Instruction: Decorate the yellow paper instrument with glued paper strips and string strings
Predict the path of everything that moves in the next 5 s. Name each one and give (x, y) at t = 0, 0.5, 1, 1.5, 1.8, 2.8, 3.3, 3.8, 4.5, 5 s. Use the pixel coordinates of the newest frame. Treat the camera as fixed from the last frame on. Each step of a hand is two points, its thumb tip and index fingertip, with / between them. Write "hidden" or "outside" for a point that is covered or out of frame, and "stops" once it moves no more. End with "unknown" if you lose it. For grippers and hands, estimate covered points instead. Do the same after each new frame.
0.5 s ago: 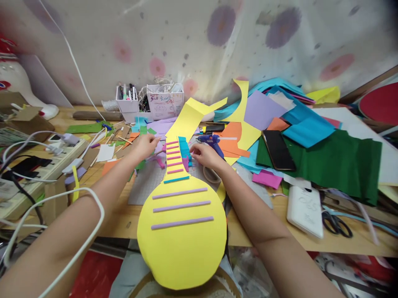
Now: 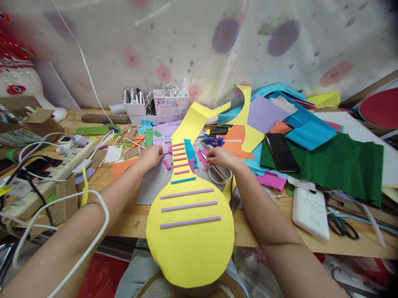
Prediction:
white-handled scissors: (215, 170) (215, 170) (213, 168) (211, 167) (210, 165) (207, 153) (206, 152) (202, 156) (204, 160) (204, 163)
thin wooden stick: (134, 143) (150, 142) (164, 155) (151, 158) (133, 153) (157, 157) (167, 159) (170, 153) stops
left hand: (162, 156)/(161, 156) (151, 149)/(149, 148) (168, 156)/(165, 159) (156, 154)/(156, 149) (143, 146)/(139, 147) (171, 146)/(171, 144) (176, 150)/(176, 151) (177, 152)/(174, 151) stops
right hand: (205, 161)/(210, 164) (199, 159)/(201, 163) (211, 168)/(218, 165) (214, 171)/(218, 168) (213, 170)/(216, 167) (209, 158)/(214, 156) (199, 160)/(208, 157) (199, 161)/(206, 160) (207, 164)/(211, 160) (284, 164)/(287, 154)

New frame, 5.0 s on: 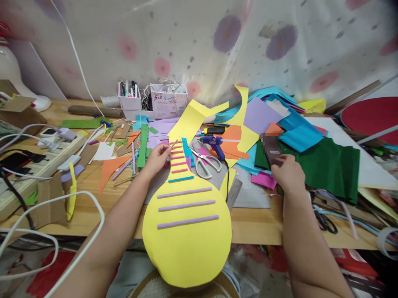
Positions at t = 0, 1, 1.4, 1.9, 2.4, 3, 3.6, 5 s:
white-handled scissors: (203, 161) (202, 161) (205, 150) (202, 156) (203, 155) (202, 155) (201, 156) (184, 154)
thin wooden stick: (169, 150) (166, 151) (164, 147) (168, 138) (170, 139) (170, 139) (170, 139) (171, 146)
left hand: (174, 148)/(171, 152) (172, 151)/(170, 153) (166, 146)/(168, 146) (170, 142)/(167, 142) (171, 141)/(168, 141) (171, 142)/(168, 142) (171, 142)/(168, 142) (174, 149)/(170, 147)
right hand: (278, 164)/(281, 155) (202, 164)/(208, 161) (204, 158)/(210, 154) (198, 158)/(206, 157) (198, 159)/(206, 157) (198, 160)/(205, 157) (198, 160)/(204, 157) (176, 160)/(186, 157)

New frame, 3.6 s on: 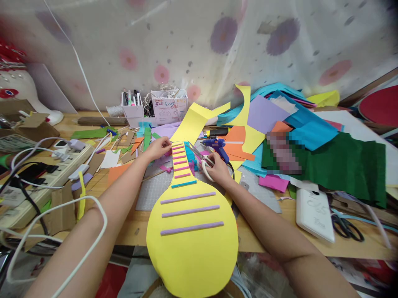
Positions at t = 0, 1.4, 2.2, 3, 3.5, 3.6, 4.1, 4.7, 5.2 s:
white-handled scissors: (203, 160) (185, 159) stops
thin wooden stick: (172, 144) (172, 152) stops
left hand: (172, 147)/(170, 147) (175, 154)/(171, 153) (175, 154)/(168, 155) (178, 155)/(174, 156) (179, 156)/(174, 155) (179, 156)/(174, 157) (180, 157)/(176, 156) stops
right hand: (201, 164)/(207, 161) (178, 166)/(188, 161) (184, 161)/(190, 164) stops

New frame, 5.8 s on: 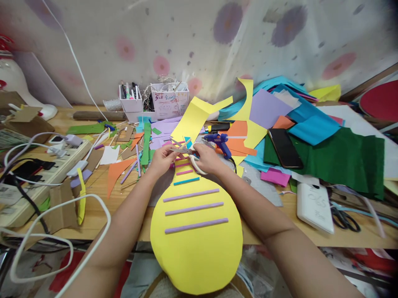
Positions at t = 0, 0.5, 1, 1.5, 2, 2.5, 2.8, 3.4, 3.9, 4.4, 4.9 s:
white-handled scissors: (191, 155) (191, 156) (191, 155) (191, 155) (192, 155) (193, 156) (192, 157) (192, 157) (192, 155) (207, 154) (207, 156)
left hand: (183, 151)/(182, 152) (184, 150)/(181, 151) (183, 149)/(185, 154) (182, 150)/(183, 157) (180, 149)/(181, 152) (182, 150)/(181, 159) (182, 150)/(180, 159) (181, 150)/(180, 161) (177, 148)/(179, 155) (171, 147)/(171, 148) (174, 151)/(175, 149)
right hand: (190, 156)/(193, 155) (190, 158)/(193, 159) (190, 157)/(192, 155) (190, 157)/(193, 158) (190, 156)/(193, 157) (191, 157)/(192, 157) (190, 158)/(193, 158) (191, 157)/(193, 157) (189, 156)/(192, 156) (205, 156)/(213, 158) (206, 163)/(213, 160)

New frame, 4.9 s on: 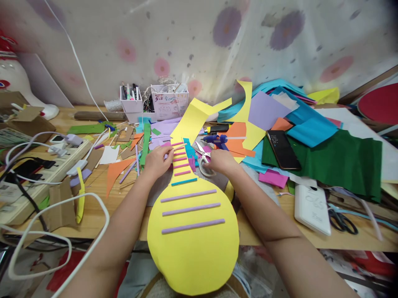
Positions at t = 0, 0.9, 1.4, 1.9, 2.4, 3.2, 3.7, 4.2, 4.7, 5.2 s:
white-handled scissors: (205, 157) (204, 158) (205, 160) (220, 161) stops
thin wooden stick: (173, 147) (176, 146) (164, 143) (161, 139) (159, 144) (166, 144) (173, 145) (175, 145) stops
black and yellow utility knife: (218, 127) (218, 127) (218, 127) (218, 127) (221, 124) (197, 137) (195, 148) (188, 154) stops
left hand: (173, 152)/(174, 150) (174, 147)/(175, 152) (166, 149)/(165, 156) (162, 149)/(163, 153) (164, 151)/(162, 153) (168, 148)/(166, 156) (172, 149)/(173, 156) (174, 149)/(177, 154) stops
right hand: (204, 164)/(212, 161) (201, 155)/(207, 153) (205, 165)/(213, 159) (225, 127)/(223, 126) (228, 130)/(222, 125) (196, 143)/(192, 138) (198, 154)/(193, 149) (194, 160)/(190, 155) stops

